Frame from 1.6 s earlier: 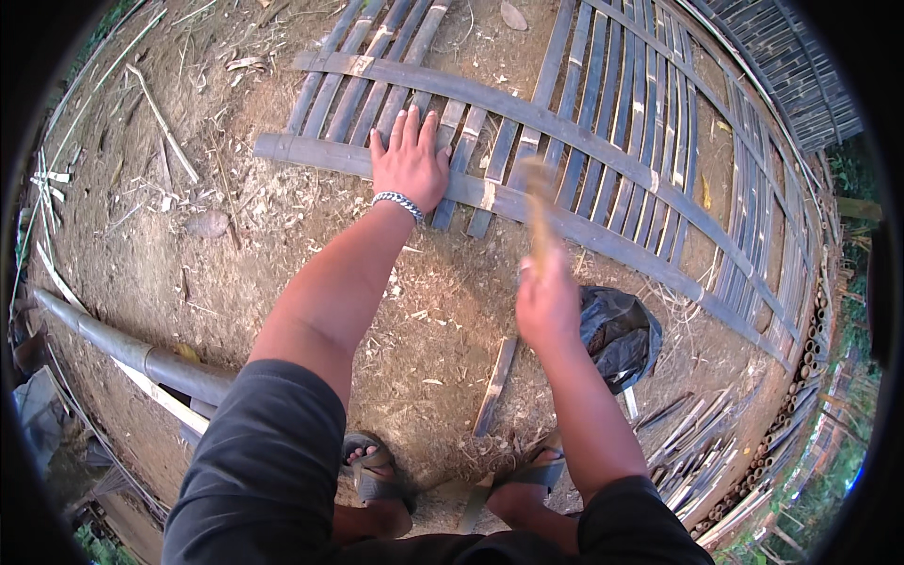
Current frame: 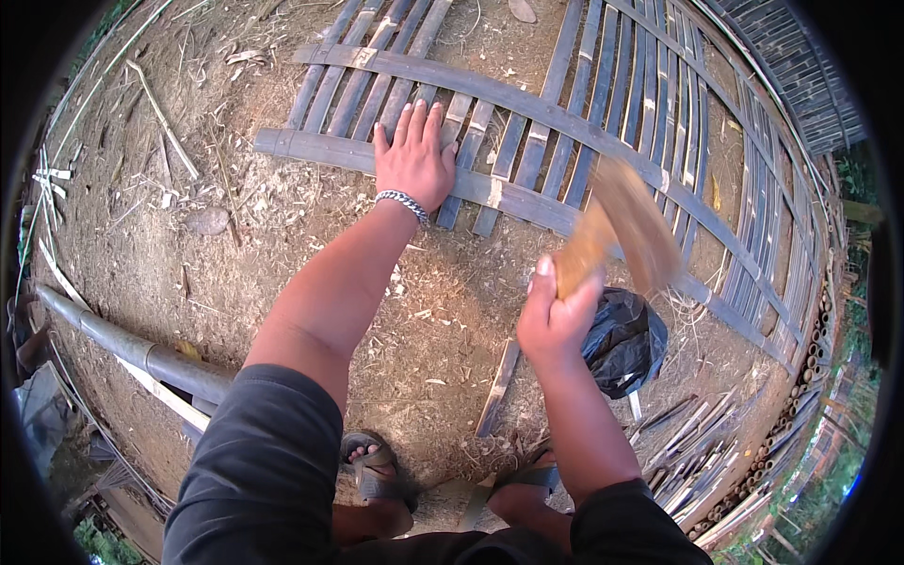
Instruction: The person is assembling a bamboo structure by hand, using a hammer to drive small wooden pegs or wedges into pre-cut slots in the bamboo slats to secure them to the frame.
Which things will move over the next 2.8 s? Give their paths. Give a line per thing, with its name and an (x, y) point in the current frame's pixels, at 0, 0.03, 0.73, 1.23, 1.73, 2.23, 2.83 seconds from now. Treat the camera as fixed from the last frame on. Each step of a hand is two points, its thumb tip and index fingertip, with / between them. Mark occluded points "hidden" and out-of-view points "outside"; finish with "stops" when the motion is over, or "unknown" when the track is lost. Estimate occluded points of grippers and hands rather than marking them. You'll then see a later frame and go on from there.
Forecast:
wooden-handled hammer: (600, 237) (608, 256) (529, 223) (538, 218) (515, 227) (652, 248) (655, 414)
right hand: (527, 263)/(557, 231) (524, 265)/(552, 238) (512, 271)/(532, 252) (516, 268)/(536, 257) (511, 268)/(530, 249) (625, 267)/(630, 248) (649, 408)/(650, 407)

